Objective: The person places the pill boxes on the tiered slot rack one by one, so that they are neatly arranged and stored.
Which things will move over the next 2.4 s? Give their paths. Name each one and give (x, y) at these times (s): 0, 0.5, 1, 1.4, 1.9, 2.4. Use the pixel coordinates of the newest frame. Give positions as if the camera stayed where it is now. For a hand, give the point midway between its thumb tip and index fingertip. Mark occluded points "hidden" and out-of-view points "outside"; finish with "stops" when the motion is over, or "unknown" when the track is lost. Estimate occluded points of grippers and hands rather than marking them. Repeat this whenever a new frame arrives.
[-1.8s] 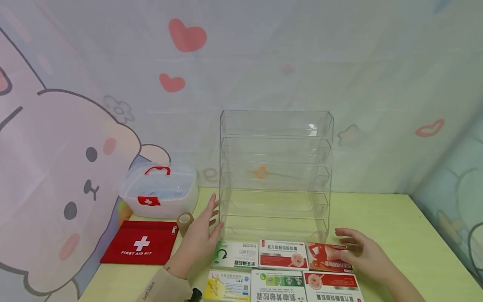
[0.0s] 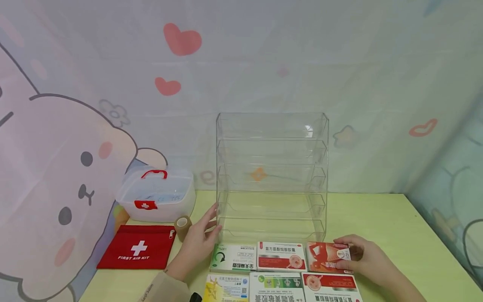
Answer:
orange-red pill box: (330, 258) (331, 258) (336, 252) (333, 235) (316, 201) (297, 161)
right hand: (326, 245) (330, 241) (336, 236) (338, 224) (325, 196) (307, 161)

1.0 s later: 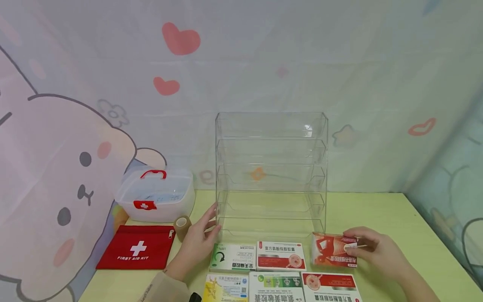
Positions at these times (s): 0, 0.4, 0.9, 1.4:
orange-red pill box: (335, 251) (333, 235) (316, 201) (297, 161)
right hand: (336, 235) (337, 224) (324, 196) (306, 160)

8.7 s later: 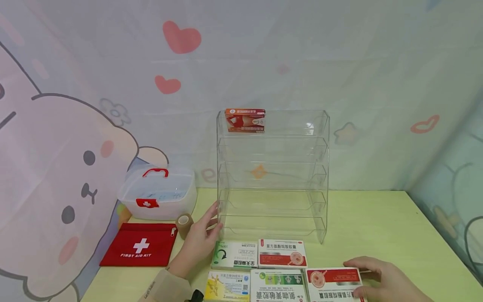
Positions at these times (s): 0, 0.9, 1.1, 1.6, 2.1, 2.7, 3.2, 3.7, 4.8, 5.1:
red and white pill box: (334, 285) (335, 266) (332, 256) (321, 236) (311, 204) (306, 156) (306, 121) (304, 107) (301, 104) (299, 114)
right hand: (340, 267) (344, 249) (342, 242) (334, 225) (324, 196) (319, 152) (319, 120) (314, 104) (310, 99) (308, 108)

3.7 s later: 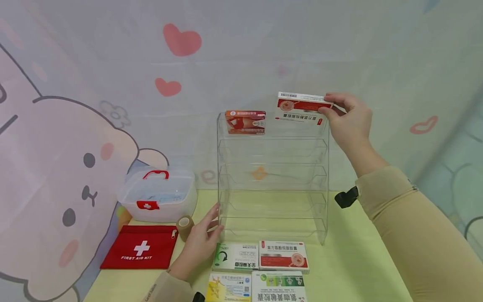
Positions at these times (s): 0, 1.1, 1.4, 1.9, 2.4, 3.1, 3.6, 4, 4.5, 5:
red and white pill box: (304, 108) (301, 105) (299, 115) (298, 120) stops
right hand: (314, 106) (310, 101) (308, 109) (311, 117) (301, 174) (294, 225) (291, 240) (293, 245) stops

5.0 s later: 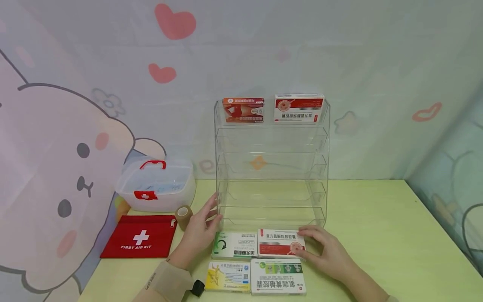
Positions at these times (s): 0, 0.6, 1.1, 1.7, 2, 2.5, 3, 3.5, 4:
red and white pill box: (281, 243) (282, 243) (283, 242) (286, 232) (287, 225) (284, 209) (279, 174) (270, 145) (266, 130)
right hand: (292, 238) (291, 237) (292, 236) (298, 226) (300, 220) (298, 206) (293, 173) (285, 146) (280, 130)

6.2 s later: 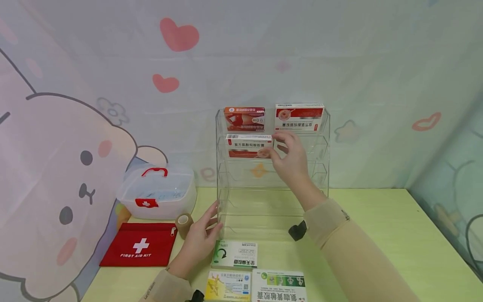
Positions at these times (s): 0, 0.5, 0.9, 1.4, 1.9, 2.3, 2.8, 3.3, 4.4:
right hand: (266, 144) (276, 175) (280, 201) (285, 219) (288, 235) (288, 250) (290, 263) (287, 274) (293, 266)

